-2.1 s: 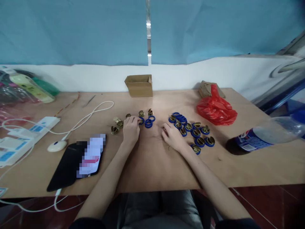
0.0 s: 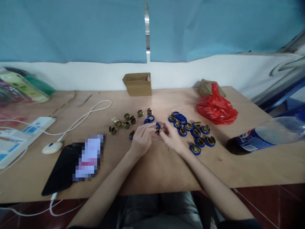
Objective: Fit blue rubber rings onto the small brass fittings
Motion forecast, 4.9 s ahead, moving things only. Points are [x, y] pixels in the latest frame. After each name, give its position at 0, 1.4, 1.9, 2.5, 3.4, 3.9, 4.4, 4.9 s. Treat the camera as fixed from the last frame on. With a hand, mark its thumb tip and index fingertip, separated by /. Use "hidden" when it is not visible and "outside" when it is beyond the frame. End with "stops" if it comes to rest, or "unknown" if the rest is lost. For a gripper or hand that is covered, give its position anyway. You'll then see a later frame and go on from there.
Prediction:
blue rubber ring: [158, 127] [157, 129] [157, 128] [156, 130] [151, 126] [152, 127] [153, 127] [154, 128]
small brass fitting: [157, 130] [157, 129] [158, 128] [156, 131] [151, 125] [152, 126] [153, 127] [155, 128]
left hand: [151, 131]/[156, 131] [152, 128]/[153, 128] [155, 130]/[155, 124] [153, 127]/[155, 127] [153, 128]/[150, 122] [155, 129]/[150, 124] [156, 130]/[151, 124] [157, 133]/[154, 124]
right hand: [160, 131]/[156, 123] [159, 126]/[156, 126] [160, 130]/[156, 125] [160, 128]/[155, 127] [167, 124]/[165, 124] [167, 134]/[169, 130] [169, 134]/[166, 131] [163, 127]/[163, 126]

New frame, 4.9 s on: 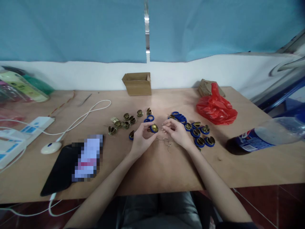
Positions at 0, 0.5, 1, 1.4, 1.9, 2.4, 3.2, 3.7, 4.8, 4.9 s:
left hand: [157, 133]/[153, 124] [158, 136]/[158, 128] [158, 137]/[159, 129] [157, 137]/[159, 129] [157, 136]/[159, 129] [157, 135]/[157, 128] stops
right hand: [162, 127]/[163, 126] [162, 128]/[162, 129] [159, 129]/[161, 130] [158, 132]/[159, 133] [157, 131]/[158, 135] [158, 134]/[158, 135] [163, 129]/[165, 129] [168, 141]/[168, 138] [161, 133]/[164, 136] [160, 134]/[165, 136]

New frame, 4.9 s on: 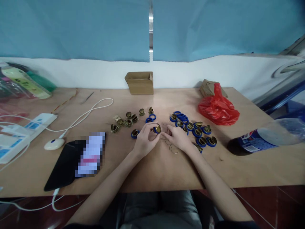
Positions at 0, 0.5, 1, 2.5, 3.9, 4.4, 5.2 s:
right hand: [161, 133]/[166, 135] [160, 137]/[163, 132] [161, 131]/[168, 135] [159, 132]/[165, 135] [161, 126]/[162, 131] stops

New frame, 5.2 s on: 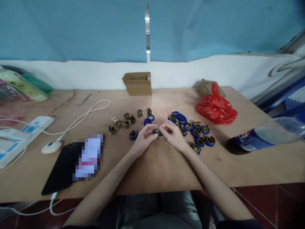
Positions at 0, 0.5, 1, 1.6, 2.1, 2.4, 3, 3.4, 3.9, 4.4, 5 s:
blue rubber ring: [159, 132] [159, 134] [158, 132] [155, 130] [161, 131] [175, 118] [169, 130] [172, 129] [172, 129] [173, 128] [175, 127]
small brass fitting: [158, 131] [158, 133] [158, 132] [156, 131] [161, 130] [175, 118] [170, 130] hidden hidden hidden [175, 126]
blue rubber ring: [147, 121] [147, 121] [147, 121] [147, 121] [147, 121] [147, 121] [147, 121] [147, 121] [148, 121] [150, 125] [153, 126]
blue rubber ring: [147, 123] [147, 123] [147, 123] [147, 123] [147, 123] [147, 123] [147, 123] [147, 123] [149, 125] [150, 128] [157, 130]
left hand: [158, 135]/[157, 127] [161, 139]/[159, 130] [160, 137]/[157, 129] [155, 127]/[151, 134] [157, 128]/[156, 130] [157, 130]/[156, 131] [157, 131]/[157, 131] [151, 130]/[153, 127] [150, 130]/[152, 125] [149, 130]/[151, 129] [151, 129]/[153, 128]
right hand: [160, 128]/[160, 132] [161, 133]/[163, 128] [163, 129]/[163, 126] [155, 133]/[159, 131] [162, 125]/[165, 129] [179, 114]/[180, 120] [172, 126]/[172, 129] [176, 125]/[174, 126] [176, 125]/[175, 123] [162, 129]/[162, 132] [155, 134]/[155, 130]

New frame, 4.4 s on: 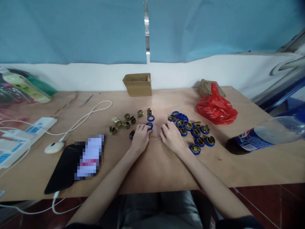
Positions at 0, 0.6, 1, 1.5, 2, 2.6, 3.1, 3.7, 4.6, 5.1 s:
blue rubber ring: [150, 125] [153, 126] [153, 128] [154, 133] [154, 133] [154, 133] [154, 133] [154, 133] hidden hidden
blue rubber ring: [150, 128] [157, 130] [161, 126] [161, 125] [160, 126] [155, 128] [155, 128] [154, 127] [157, 129] [155, 128]
small brass fitting: [126, 125] [126, 125] [126, 125] [126, 125] [125, 124] [151, 131] [155, 128] [154, 128] [158, 131] [155, 130]
left hand: [150, 130]/[151, 130] [151, 130]/[153, 128] [154, 132]/[155, 131] [129, 121]/[128, 117] [130, 124]/[126, 123] [158, 134]/[154, 127] [155, 133]/[155, 123] [154, 130]/[154, 122] [157, 132]/[156, 127] [154, 131]/[154, 126]
right hand: [162, 129]/[162, 132] [155, 134]/[155, 131] [161, 130]/[161, 129] [161, 129]/[163, 130] [159, 130]/[160, 130] [156, 134]/[155, 123] [157, 133]/[154, 122] [157, 131]/[154, 123] [162, 129]/[159, 131] [160, 131]/[159, 134]

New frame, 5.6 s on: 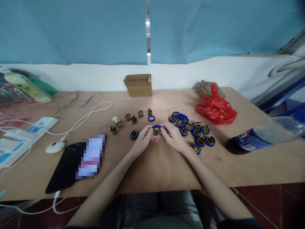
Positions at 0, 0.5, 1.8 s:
left hand: [154, 128]/[157, 127] [155, 128]/[155, 128] [161, 136]/[154, 126]
right hand: [161, 128]/[159, 130] [161, 130]/[158, 131] [162, 129]/[159, 123]

